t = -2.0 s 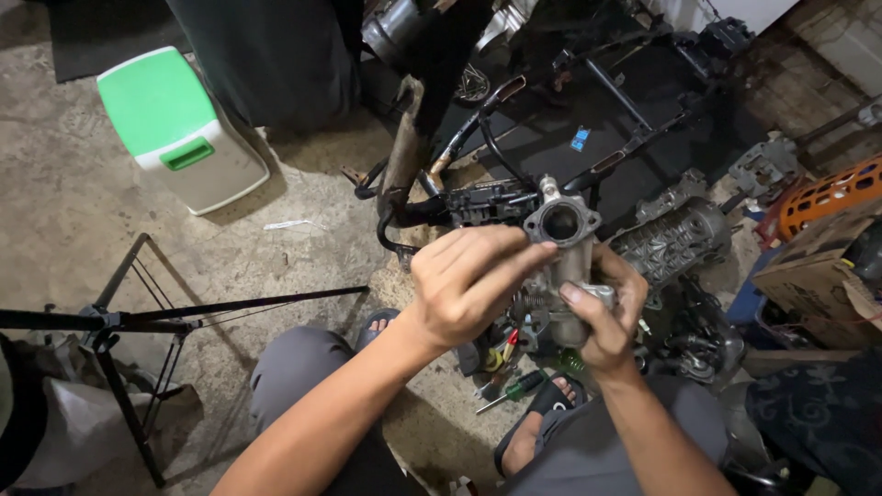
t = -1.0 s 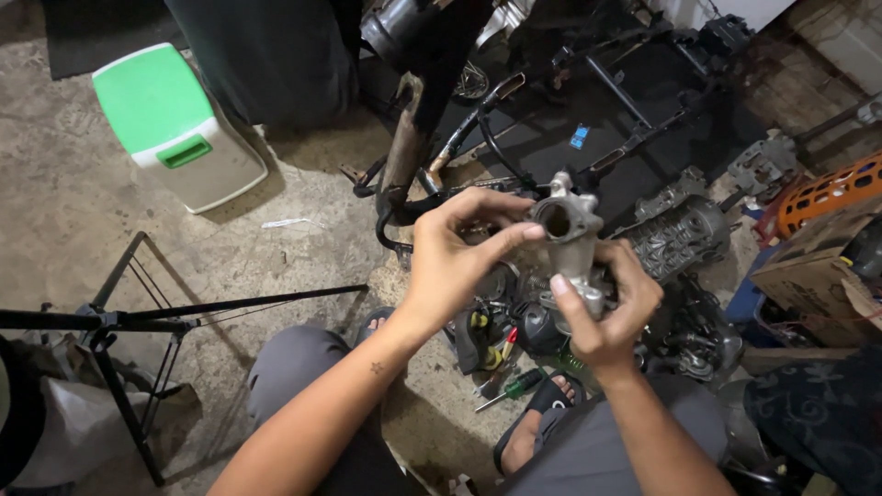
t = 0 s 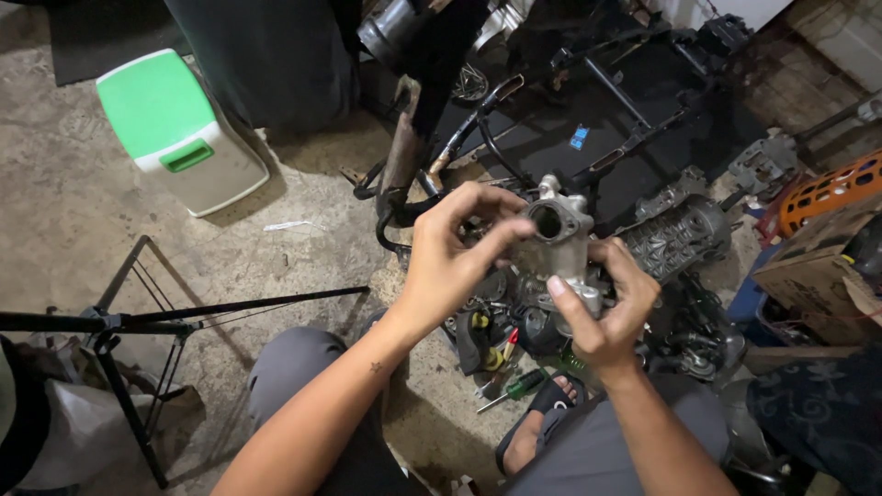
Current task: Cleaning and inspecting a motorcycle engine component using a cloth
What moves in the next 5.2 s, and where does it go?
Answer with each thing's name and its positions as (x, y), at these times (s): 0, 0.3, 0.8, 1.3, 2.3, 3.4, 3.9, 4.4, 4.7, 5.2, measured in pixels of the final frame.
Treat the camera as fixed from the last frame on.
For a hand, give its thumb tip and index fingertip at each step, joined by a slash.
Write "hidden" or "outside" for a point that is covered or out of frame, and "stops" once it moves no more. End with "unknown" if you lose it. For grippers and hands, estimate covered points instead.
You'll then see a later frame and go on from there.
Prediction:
silver metal intake manifold with throttle body: (565, 256) (553, 262) (542, 263) (560, 255) (547, 264) (595, 243) (569, 251) stops
left hand: (524, 214)/(523, 205) (509, 212)/(506, 214) (495, 203)/(491, 209) (514, 210)/(514, 182) (501, 205)/(497, 209) (519, 228)/(525, 242) (531, 229)/(520, 205) (522, 230)/(520, 220) (537, 239)/(545, 218) (538, 247)/(540, 239)
right hand: (556, 282)/(571, 271) (538, 281)/(561, 268) (531, 283)/(551, 269) (555, 279)/(564, 269) (541, 287)/(557, 277) (587, 263)/(598, 251) (555, 272)/(575, 262) (563, 272)/(578, 263) (557, 273)/(574, 265) (552, 275)/(576, 267)

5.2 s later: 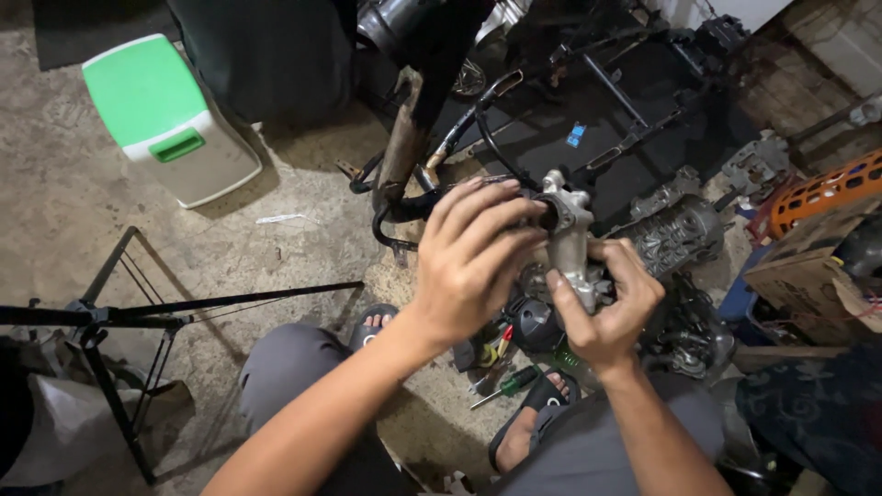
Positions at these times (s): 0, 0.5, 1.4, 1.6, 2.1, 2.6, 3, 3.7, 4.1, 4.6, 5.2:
silver metal intake manifold with throttle body: (568, 249) (570, 252) (583, 252) (575, 252) (573, 256) (569, 262) (569, 264) (577, 260) (589, 257) (578, 252) (568, 264)
left hand: (541, 240)/(542, 232) (520, 223)/(519, 223) (530, 219)/(531, 181) (550, 242)/(556, 220) (541, 250)/(546, 242) (540, 241)/(540, 243) (524, 228)/(523, 234) (490, 201)/(487, 202) (492, 209)/(481, 203) (538, 238)/(554, 218) (518, 262)/(532, 245)
right hand: (552, 269)/(576, 261) (559, 274)/(570, 266) (573, 278)/(584, 260) (560, 277)/(573, 267) (557, 278)/(576, 269) (552, 289)/(571, 275) (557, 289)/(571, 272) (568, 289)/(579, 275) (578, 284)/(589, 269) (566, 276)/(580, 265) (554, 286)/(571, 276)

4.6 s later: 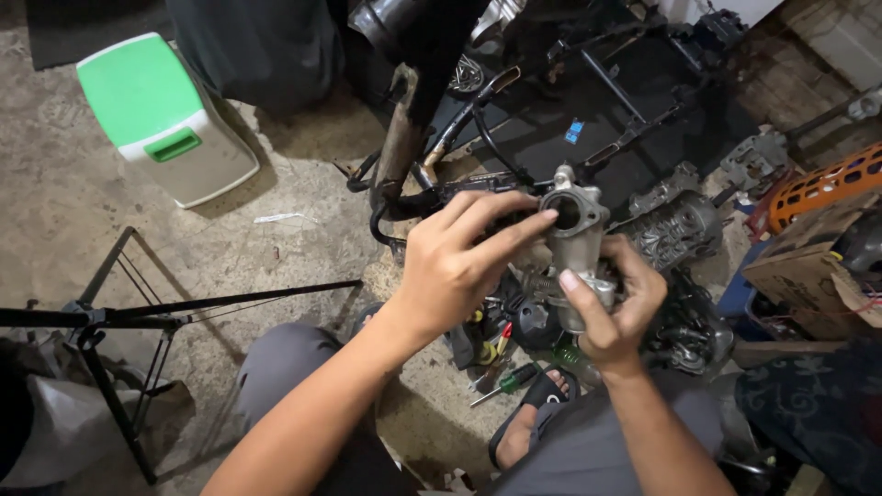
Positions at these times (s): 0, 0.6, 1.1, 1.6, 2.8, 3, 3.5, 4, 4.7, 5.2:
silver metal intake manifold with throttle body: (576, 251) (566, 263) (567, 264) (577, 259) (575, 269) (576, 275) (585, 279) (584, 279) (574, 270) (548, 277)
left hand: (535, 237)/(551, 218) (515, 261)/(530, 244) (491, 218)/(500, 224) (536, 239)/(528, 219) (544, 266)/(538, 260) (546, 275)/(540, 268) (545, 291)/(543, 280) (543, 291)/(542, 275) (547, 267)/(538, 255) (540, 247)/(540, 238)
right hand: (564, 275)/(578, 264) (553, 286)/(569, 275) (559, 293)/(568, 278) (560, 287)/(577, 272) (552, 286)/(580, 282) (553, 291)/(584, 287) (556, 303)/(593, 288) (557, 302)/(592, 289) (553, 299)/(581, 284) (536, 295)/(554, 276)

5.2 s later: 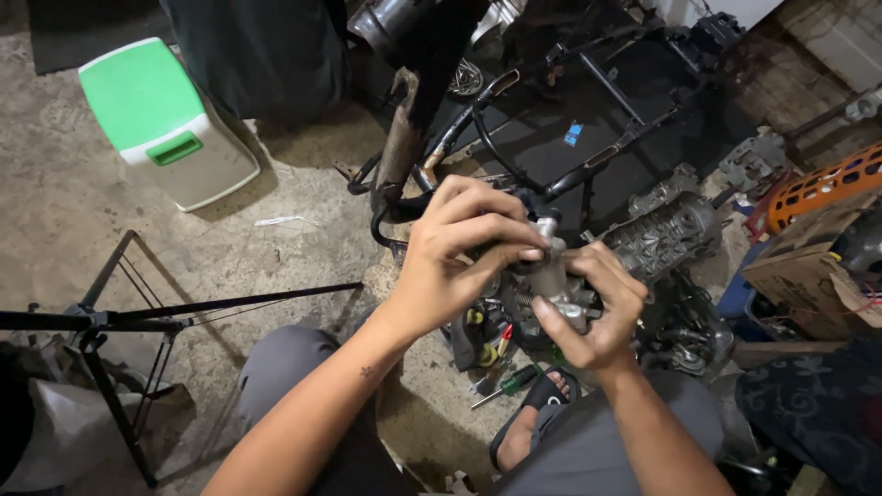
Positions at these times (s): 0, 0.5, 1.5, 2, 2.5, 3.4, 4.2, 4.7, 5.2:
silver metal intake manifold with throttle body: (549, 277) (537, 273) (555, 260) (558, 260) (557, 261) (552, 259) (550, 250) (555, 253) (557, 247)
left hand: (540, 247)/(540, 238) (525, 229)/(521, 234) (541, 243)/(531, 240) (534, 237)/(531, 244) (538, 238)/(529, 254) (540, 234)/(532, 237) (517, 229)/(519, 222) (501, 224)/(506, 246) (542, 232)/(541, 210)
right hand: (536, 295)/(554, 275) (524, 296)/(543, 276) (537, 277)/(566, 267) (543, 279)/(569, 269) (543, 279)/(567, 272) (541, 279)/(566, 270) (538, 269)/(566, 257) (547, 273)/(568, 263) (544, 266)/(565, 260)

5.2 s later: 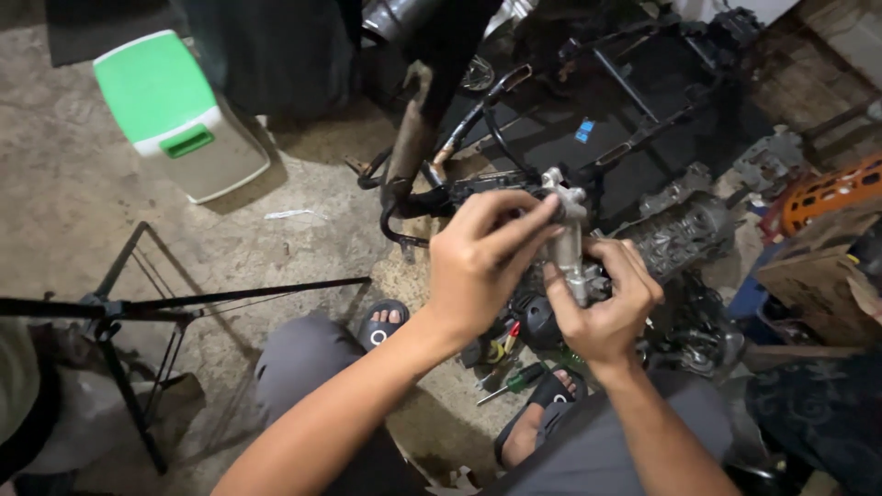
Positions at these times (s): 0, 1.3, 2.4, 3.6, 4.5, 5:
silver metal intake manifold with throttle body: (568, 244) (568, 258) (571, 261) (580, 249) (570, 266) (591, 252)
left hand: (553, 228)/(553, 206) (536, 257)/(565, 241) (541, 270)/(573, 244) (519, 205)/(512, 212) (525, 208)/(520, 216) (524, 212)/(514, 225)
right hand: (554, 263)/(575, 257) (557, 280)/(572, 270) (559, 288)/(571, 268) (576, 273)/(581, 260) (556, 290)/(576, 274) (583, 278)/(590, 267)

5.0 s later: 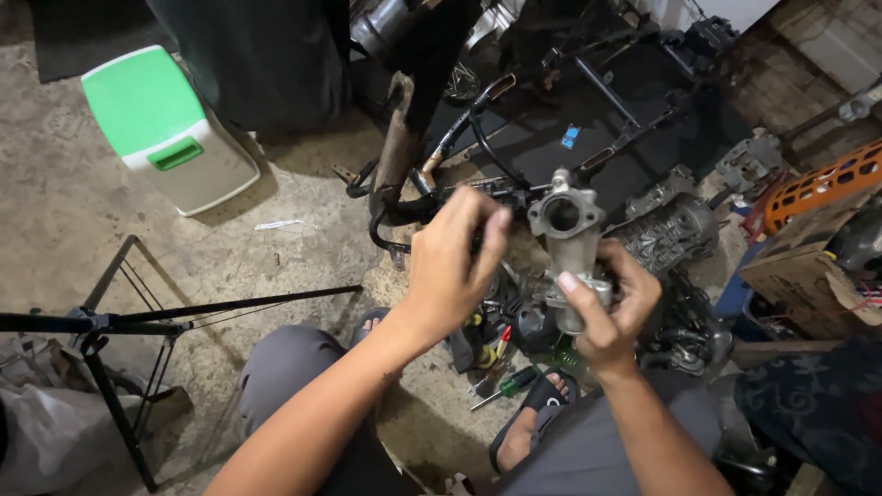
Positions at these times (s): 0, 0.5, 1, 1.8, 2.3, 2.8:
silver metal intake manifold with throttle body: (572, 252) (567, 255) (553, 261) (547, 262) (552, 260) (567, 249)
left hand: (504, 214)/(495, 227) (523, 217)/(525, 208) (499, 224)/(500, 218) (496, 227)/(488, 216) (467, 202)/(462, 209) (525, 233)/(527, 208)
right hand: (565, 278)/(572, 267) (556, 281)/(570, 270) (542, 280)/(564, 268) (536, 283)/(558, 266) (548, 282)/(563, 271) (564, 274)/(566, 262)

